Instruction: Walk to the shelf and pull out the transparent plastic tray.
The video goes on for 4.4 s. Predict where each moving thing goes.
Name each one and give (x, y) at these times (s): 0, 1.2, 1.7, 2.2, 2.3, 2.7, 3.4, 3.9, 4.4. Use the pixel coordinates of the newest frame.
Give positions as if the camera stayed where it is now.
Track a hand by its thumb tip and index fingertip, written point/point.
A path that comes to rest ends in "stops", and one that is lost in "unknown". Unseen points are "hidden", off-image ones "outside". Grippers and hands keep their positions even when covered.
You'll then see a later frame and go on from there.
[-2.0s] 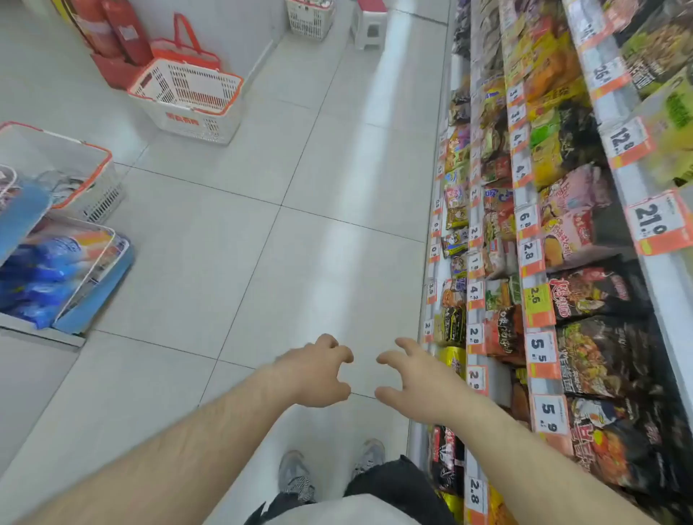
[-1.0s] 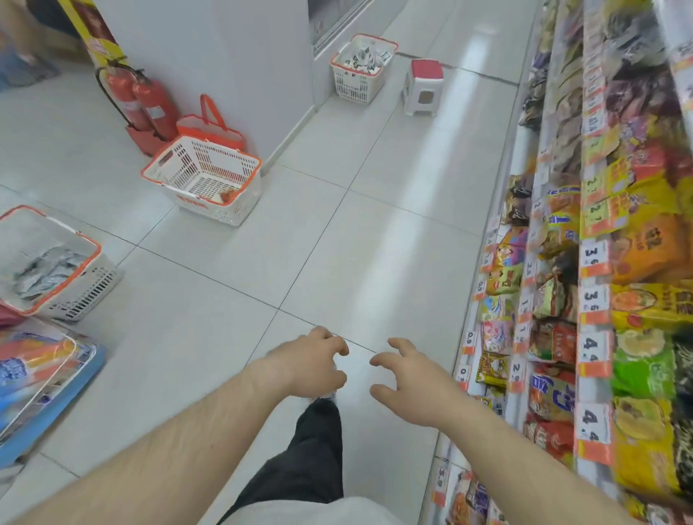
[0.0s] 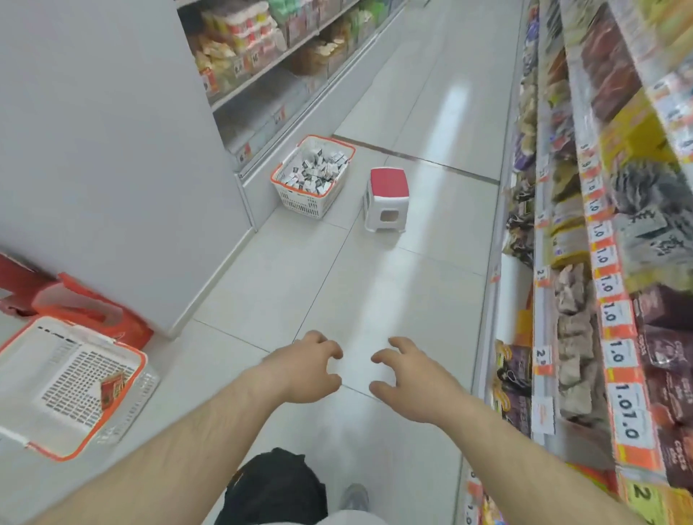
left hand: (337, 373)/(342, 349) (370, 93)/(366, 96) (331, 82)/(327, 86) (310, 96)/(304, 100) (311, 106)/(305, 109) (303, 151)/(298, 153) (303, 151)/(297, 152) (293, 133)/(289, 131) (266, 132)/(266, 136)
right hand: (373, 382)/(373, 355) (386, 91)/(381, 92) (339, 70)/(335, 73) (315, 91)/(307, 94) (315, 98)/(307, 102) (309, 147)/(303, 150) (304, 144)/(300, 146) (299, 129)/(295, 130) (272, 128)/(262, 124)

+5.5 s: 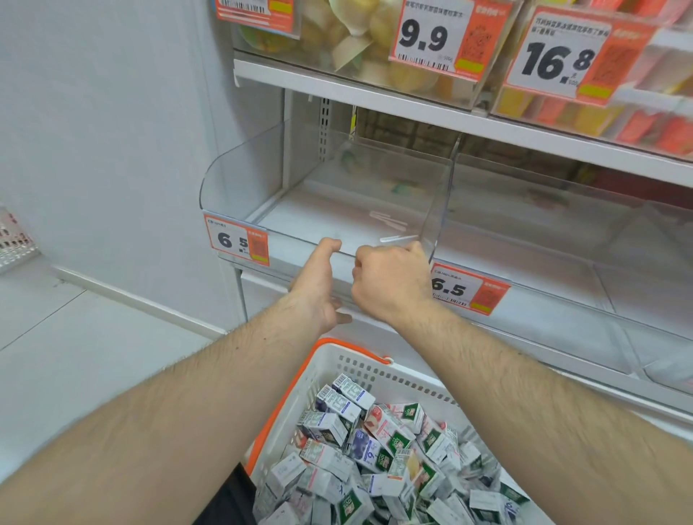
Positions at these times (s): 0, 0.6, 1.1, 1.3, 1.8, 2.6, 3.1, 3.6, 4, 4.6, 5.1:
transparent plastic tray: (330, 200) (322, 209) (303, 210) stops
transparent plastic tray: (563, 265) (563, 265) (565, 259) (574, 260) (570, 273) (568, 290) stops
left hand: (352, 233)/(335, 264) (358, 241)/(352, 284) (458, 313)/(435, 326) (469, 318)/(448, 334) (477, 319)/(455, 330) outside outside outside outside outside (687, 439)/outside
right hand: (360, 263)/(361, 265) (387, 274)/(382, 253) (544, 300)/(555, 295) (567, 285)/(567, 291) (563, 314)/(561, 323) outside outside outside outside outside outside

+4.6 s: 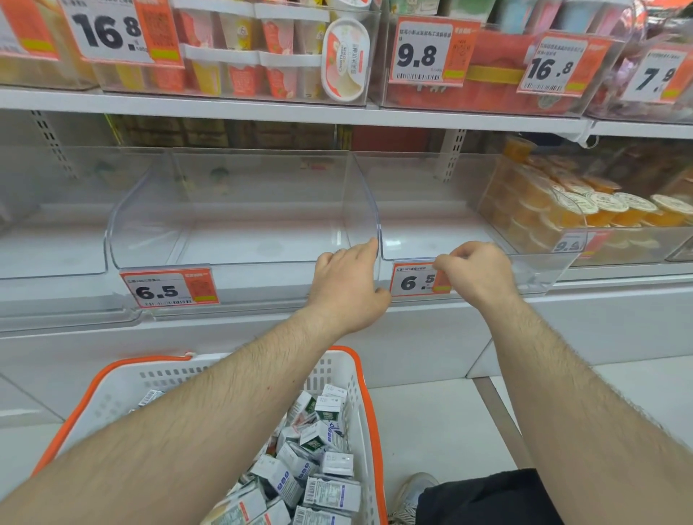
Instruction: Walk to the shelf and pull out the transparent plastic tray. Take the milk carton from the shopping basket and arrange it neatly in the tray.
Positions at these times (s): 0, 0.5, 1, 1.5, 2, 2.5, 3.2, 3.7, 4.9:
purple grape drink carton: (338, 464) (338, 464) (338, 464) (341, 470) (332, 455) (312, 396) (301, 333) (404, 241) (385, 272)
orange drink carton: (238, 507) (238, 507) (238, 507) (251, 518) (228, 456) (239, 410) (251, 415) hidden hidden
left hand: (380, 282)/(380, 252) (337, 311)/(343, 268) (240, 446)/(249, 433) (279, 489)/(250, 469) (230, 417)/(248, 442) (244, 376)/(256, 376) (296, 360)/(300, 354) (376, 280)/(355, 245) (383, 283)/(373, 227)
right hand: (438, 259)/(440, 269) (392, 275)/(416, 242) (301, 447)/(297, 421) (310, 461)/(323, 455) (305, 455)/(315, 458) (313, 393)/(299, 376) (293, 323)/(290, 305) (410, 197)/(414, 219) (387, 255)/(406, 252)

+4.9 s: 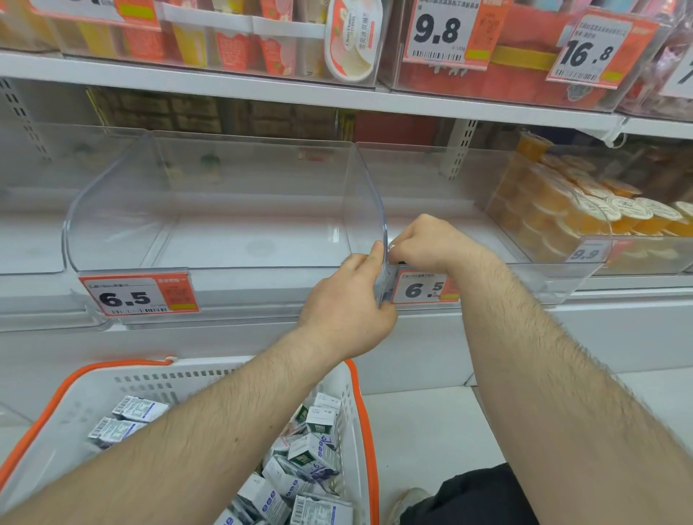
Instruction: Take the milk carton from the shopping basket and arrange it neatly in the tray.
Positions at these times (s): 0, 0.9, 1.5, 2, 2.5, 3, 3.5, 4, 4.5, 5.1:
purple grape drink carton: (390, 279) (399, 277) (405, 261) stops
orange drink carton: hidden (348, 330) (328, 313) (237, 333) (142, 245) (133, 257) (130, 268) (131, 267) (122, 264) (122, 264)
left hand: (387, 292)/(378, 228) (361, 278)/(357, 227) (325, 237)/(331, 246) (215, 254)/(240, 259) (43, 221)/(40, 211) (66, 239)/(89, 253) (72, 239)/(76, 263) (67, 238)/(84, 266) (42, 295)/(66, 282) (109, 490)/(127, 471)
right hand: (392, 259)/(415, 258) (418, 242)/(401, 246) (428, 203)/(411, 200) (214, 309)/(230, 290) (142, 266)/(168, 225) (136, 273)/(150, 271) (145, 259)/(144, 281) (131, 264)/(145, 286) (91, 250)/(98, 263) (230, 476)/(240, 467)

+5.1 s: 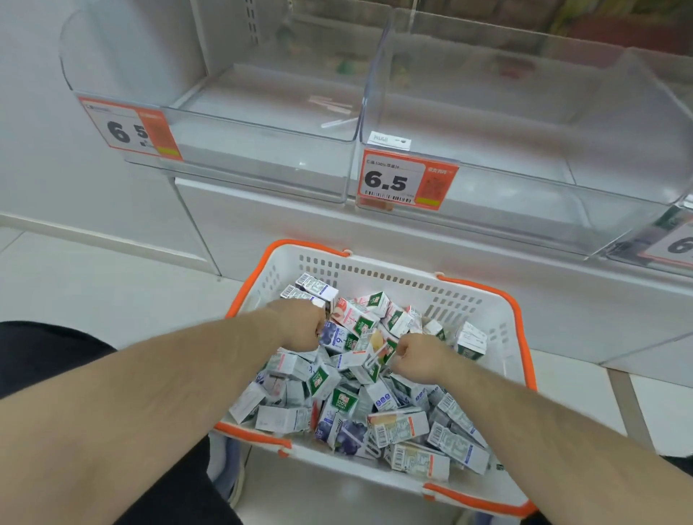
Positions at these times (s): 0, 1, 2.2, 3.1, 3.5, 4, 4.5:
purple grape drink carton: (407, 379) (442, 299) (574, 197) outside outside outside outside
pink peach drink carton: (306, 349) (365, 277) (474, 269) (636, 275) stops
left hand: (311, 338)/(316, 330) (374, 240)/(373, 249) (554, 225)/(550, 217) outside outside outside outside
right hand: (395, 363)/(399, 359) (446, 287)/(436, 264) (605, 161)/(583, 149) outside outside outside outside

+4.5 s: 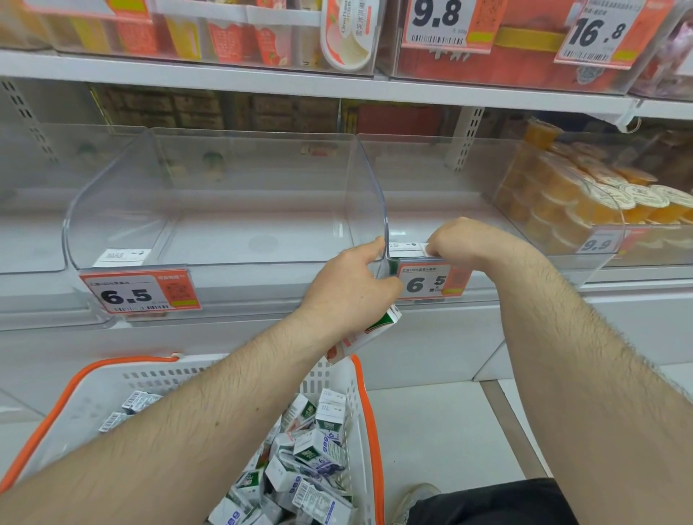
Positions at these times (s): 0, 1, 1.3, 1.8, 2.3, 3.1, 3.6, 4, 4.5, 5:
pink peach drink carton: (367, 332) (278, 299) (156, 276) outside outside outside outside outside stops
left hand: (393, 274)/(412, 232) (281, 318)/(259, 279) (197, 315)/(184, 282) outside outside outside outside outside outside (108, 409)/(107, 411)
right hand: (447, 251)/(447, 262) (289, 296)/(299, 280) (167, 309)/(180, 253) outside outside outside outside outside outside (153, 380)/(154, 396)

